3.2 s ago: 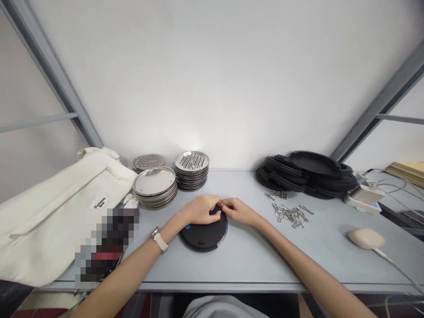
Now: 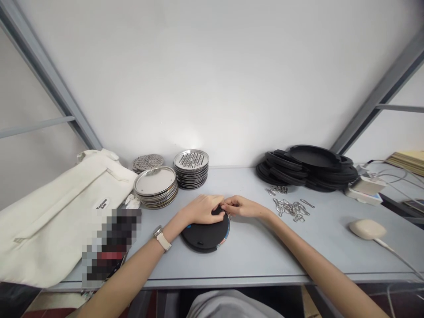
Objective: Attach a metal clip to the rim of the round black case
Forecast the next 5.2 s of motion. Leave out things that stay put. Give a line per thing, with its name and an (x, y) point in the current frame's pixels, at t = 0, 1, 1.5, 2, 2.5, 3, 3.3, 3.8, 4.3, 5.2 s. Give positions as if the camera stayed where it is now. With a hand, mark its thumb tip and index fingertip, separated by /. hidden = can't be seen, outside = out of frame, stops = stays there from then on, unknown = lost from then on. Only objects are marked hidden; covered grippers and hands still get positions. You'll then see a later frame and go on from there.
left hand: (222, 213)/(219, 211) (222, 214)/(219, 210) (221, 214)/(217, 212) (221, 214)/(215, 211) (221, 215)/(216, 212) (221, 215)/(217, 213) (221, 215)/(217, 213) (221, 215)/(218, 213) (223, 215)/(222, 207) (222, 215)/(210, 212)

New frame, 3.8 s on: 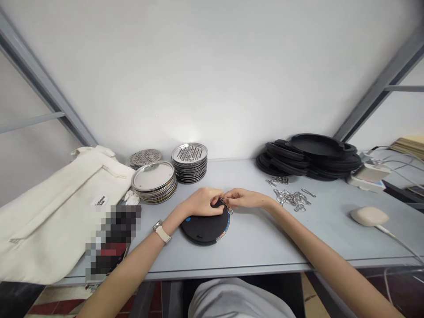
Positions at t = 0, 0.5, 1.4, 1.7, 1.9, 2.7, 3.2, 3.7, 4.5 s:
right hand: (227, 203)/(232, 210) (225, 200)/(235, 203) (221, 200)/(225, 209) (221, 201)/(222, 209) (221, 201)/(220, 208) (224, 199)/(232, 205) (223, 198)/(229, 206) stops

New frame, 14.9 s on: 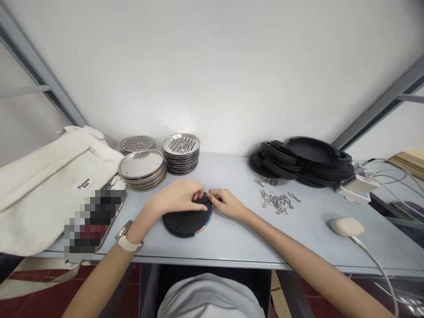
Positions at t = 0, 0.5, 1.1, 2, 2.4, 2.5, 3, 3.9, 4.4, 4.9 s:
round black case: (187, 212) (189, 220) (192, 223) (191, 226) stops
left hand: (205, 206)/(199, 200) (206, 206)/(203, 205) (208, 205)/(209, 202) stops

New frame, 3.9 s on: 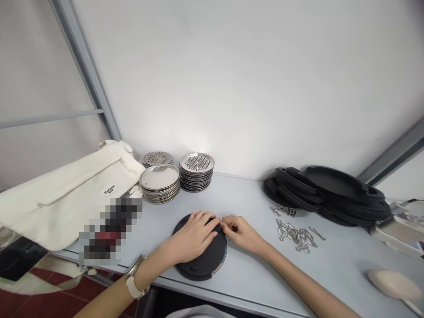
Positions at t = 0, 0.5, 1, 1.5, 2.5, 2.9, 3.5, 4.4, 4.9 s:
right hand: (221, 223)/(231, 233) (221, 225)/(232, 234) (221, 225)/(232, 234) (221, 228)/(232, 235) stops

